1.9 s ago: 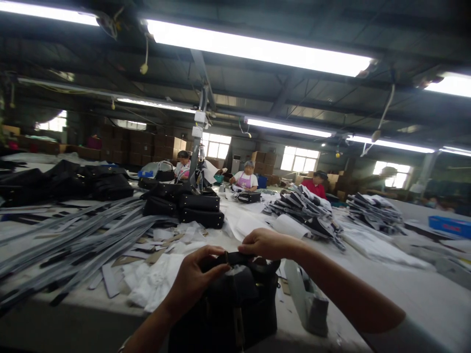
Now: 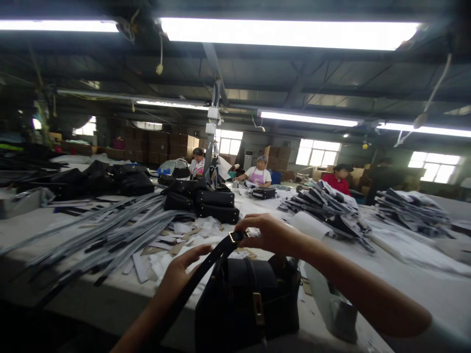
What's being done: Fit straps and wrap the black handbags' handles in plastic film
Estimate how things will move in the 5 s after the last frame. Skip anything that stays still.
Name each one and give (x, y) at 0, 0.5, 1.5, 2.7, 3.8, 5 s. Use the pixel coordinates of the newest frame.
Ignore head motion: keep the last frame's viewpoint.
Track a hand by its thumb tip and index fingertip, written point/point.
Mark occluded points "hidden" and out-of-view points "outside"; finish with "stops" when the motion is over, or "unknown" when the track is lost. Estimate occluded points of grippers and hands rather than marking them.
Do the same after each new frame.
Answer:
black handbag with gold clasp: (248, 302) (251, 298) (242, 320) (245, 317) (245, 318) (255, 327)
black leather strap: (202, 269) (213, 264) (192, 267) (230, 277) (229, 279) (233, 287)
left hand: (208, 261)/(209, 249) (239, 256)/(237, 255) unknown
right hand: (240, 244)/(236, 234) (246, 242)/(241, 235) (207, 280)/(201, 268) (243, 271)/(257, 282) (239, 273)/(256, 283) (248, 260)/(238, 255)

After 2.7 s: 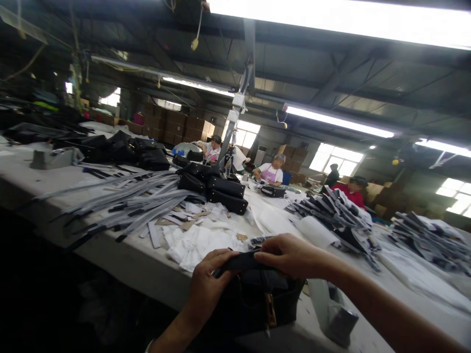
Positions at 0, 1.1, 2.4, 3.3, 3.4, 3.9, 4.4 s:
black handbag with gold clasp: (254, 299) (254, 300) (261, 310) (297, 247) (297, 245) (296, 241) (296, 247)
black leather strap: (243, 261) (241, 262) (244, 271) (304, 211) (305, 218) (299, 222) (297, 225)
clear plastic film sleeve: hidden hidden hidden (336, 231) (337, 231) (302, 224) (320, 234)
left hand: (238, 266)/(239, 255) (240, 274)/(238, 260) (169, 293)/(166, 284) (291, 208)/(284, 217) (292, 216)/(283, 223) (292, 220)/(282, 229) (294, 227)/(287, 234)
right hand: (258, 258)/(270, 272) (252, 259)/(267, 271) (261, 250)/(252, 243) (300, 194)/(297, 220) (301, 205)/(299, 224) (309, 229)/(299, 224) (300, 232)/(292, 228)

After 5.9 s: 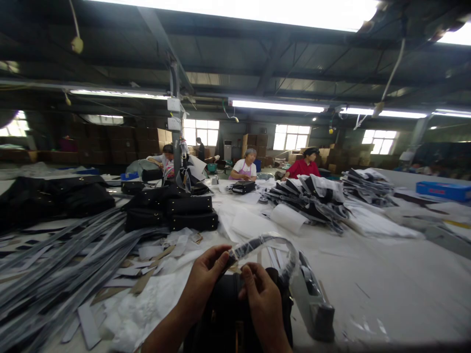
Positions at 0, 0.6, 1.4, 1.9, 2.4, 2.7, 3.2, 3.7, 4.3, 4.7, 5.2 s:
black handbag with gold clasp: (237, 314) (235, 313) (235, 311) (228, 323) (223, 312) (229, 326) (232, 328) (237, 330) (235, 333) (233, 330) (232, 329)
black leather strap: (258, 242) (258, 239) (254, 243) (245, 252) (238, 222) (243, 228) (254, 245) (253, 246) (253, 251) (251, 251) (257, 259)
clear plastic film sleeve: (272, 241) (269, 236) (267, 239) (259, 247) (251, 220) (255, 224) (266, 237) (264, 238) (261, 243) (258, 245) (263, 251)
left hand: (230, 252)/(233, 247) (234, 256)/(233, 248) (222, 264)/(224, 258) (199, 259)/(210, 255) (196, 283)/(202, 272) (208, 309)/(209, 293) (205, 314)/(209, 308) (204, 310)/(207, 308) (206, 308)/(210, 308) (206, 304)/(205, 304) (209, 316)/(209, 303)
right hand: (244, 268)/(239, 273) (237, 261)/(236, 266) (243, 259)/(234, 264) (207, 271)/(208, 257) (210, 240)/(212, 228) (213, 250)/(216, 238) (227, 319)/(225, 306) (212, 315)/(211, 301) (212, 308)/(212, 309) (213, 306)/(213, 308) (214, 307)/(217, 310)

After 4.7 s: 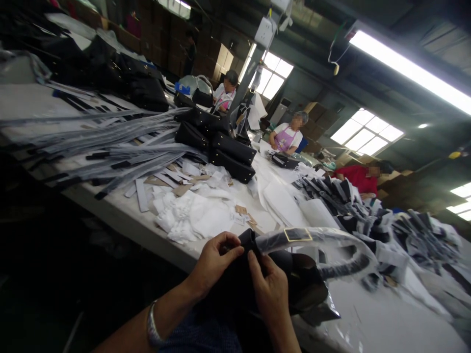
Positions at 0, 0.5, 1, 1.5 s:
black leather strap: (315, 236) (317, 247) stops
clear plastic film sleeve: (331, 238) (333, 247) stops
left hand: (244, 247)/(240, 245) (242, 256)/(242, 245) (242, 258)/(244, 246) (240, 259)/(243, 247)

